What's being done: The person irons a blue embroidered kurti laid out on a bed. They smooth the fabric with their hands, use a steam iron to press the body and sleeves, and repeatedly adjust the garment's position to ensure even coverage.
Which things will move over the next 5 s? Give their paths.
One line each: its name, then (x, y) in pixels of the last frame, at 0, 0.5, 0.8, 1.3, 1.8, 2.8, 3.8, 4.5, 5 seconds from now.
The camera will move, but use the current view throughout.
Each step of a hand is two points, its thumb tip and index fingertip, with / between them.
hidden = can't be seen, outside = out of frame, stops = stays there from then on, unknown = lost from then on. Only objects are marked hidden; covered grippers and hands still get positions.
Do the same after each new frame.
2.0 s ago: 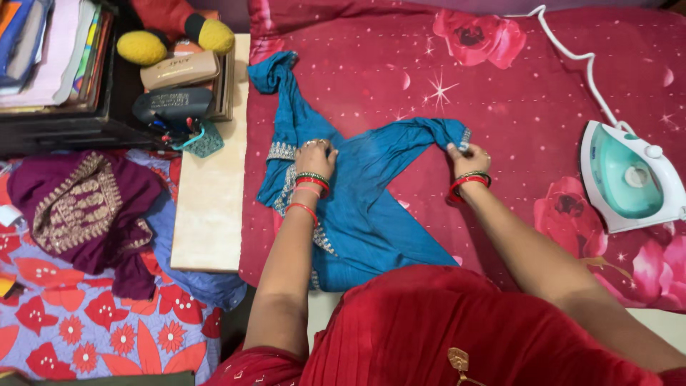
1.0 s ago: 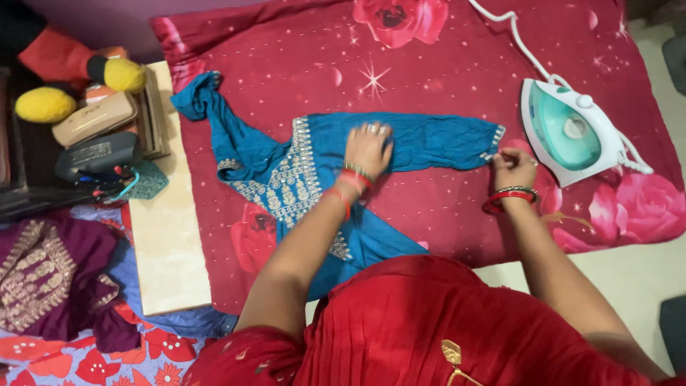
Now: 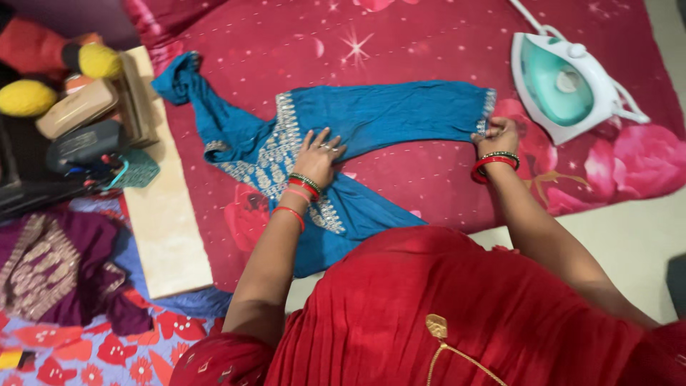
blue embroidered kurti: (309, 163) (318, 162) (325, 169) (320, 167) (319, 164) (306, 164) stops
white and teal steam iron: (562, 85) (562, 85) (562, 85) (562, 85) (562, 85) (552, 79) (490, 101) (457, 106) (441, 124)
left hand: (330, 166)/(344, 150) (378, 165)/(380, 147) (443, 162)/(459, 148) (470, 166)/(479, 150) (469, 171)/(488, 139) (371, 141)/(367, 122) (396, 191)/(386, 152) (361, 166)/(340, 131) (351, 176)/(325, 148)
right hand: (474, 135)/(493, 123) (494, 154)/(501, 146) (499, 149)/(508, 148) (483, 99)/(500, 99) (492, 98)/(508, 96) (561, 73)/(600, 58) (486, 84)/(511, 85) (444, 96)/(476, 87) (438, 134)/(463, 114)

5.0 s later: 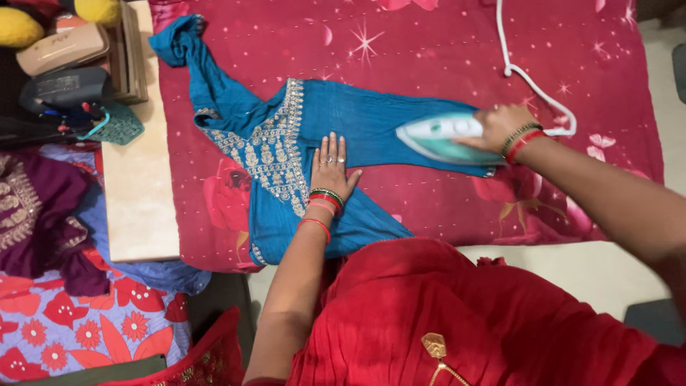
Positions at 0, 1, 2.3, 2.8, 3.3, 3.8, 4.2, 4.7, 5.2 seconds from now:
white and teal steam iron: (452, 137) (402, 93) (337, 67) (347, 99) (396, 169) (377, 88) (437, 137) (464, 161) (479, 86)
left hand: (359, 170)/(339, 136) (320, 173)/(301, 142) (285, 160)/(250, 142) (300, 175)/(289, 154) (297, 174)/(290, 155) (292, 175)/(285, 157) (377, 118)/(378, 98) (388, 113)/(367, 82) (388, 115)/(367, 84)
right hand: (456, 142)/(482, 128) (391, 88)/(423, 80) (326, 38)/(341, 58) (336, 80)/(350, 90) (391, 162)/(408, 158) (364, 67)/(385, 62) (434, 127)/(461, 120) (463, 161)/(477, 151) (476, 68)/(500, 63)

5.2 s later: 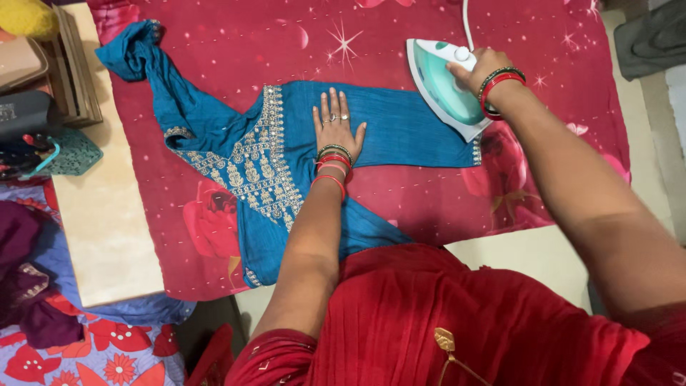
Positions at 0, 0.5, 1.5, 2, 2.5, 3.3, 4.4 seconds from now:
blue embroidered kurti: (298, 161) (298, 161) (298, 161) (298, 161) (298, 161) (299, 170) (303, 174)
white and teal steam iron: (451, 87) (487, 135) (493, 104) (486, 111) (511, 170) (554, 63) (554, 63)
left hand: (364, 123)/(339, 92) (366, 122)/(342, 92) (367, 121)/(342, 90) (364, 122)/(340, 90) (366, 123)/(342, 91) (312, 106)/(312, 87) (328, 180)/(333, 175)
right hand: (449, 70)/(470, 63) (488, 127)/(515, 123) (489, 95)/(506, 96) (479, 103)/(504, 99) (505, 169)/(527, 165) (467, 122)/(472, 92) (513, 183)/(518, 179)

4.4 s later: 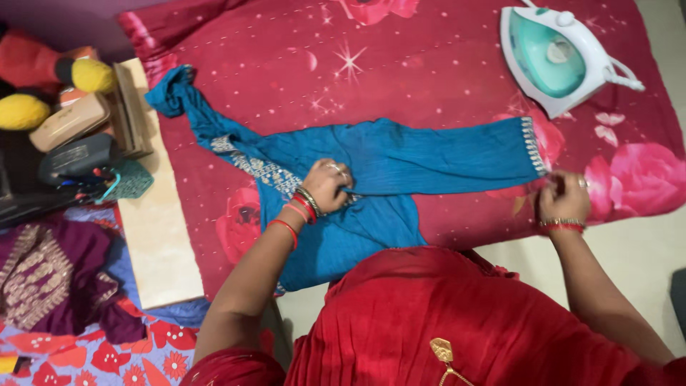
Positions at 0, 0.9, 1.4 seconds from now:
blue embroidered kurti: (327, 188) (332, 191) (343, 188)
left hand: (342, 192)/(347, 187) (372, 215)/(377, 211) (406, 124)/(412, 122)
right hand: (547, 182)/(553, 177) (541, 147)/(553, 144) (561, 142)/(580, 140)

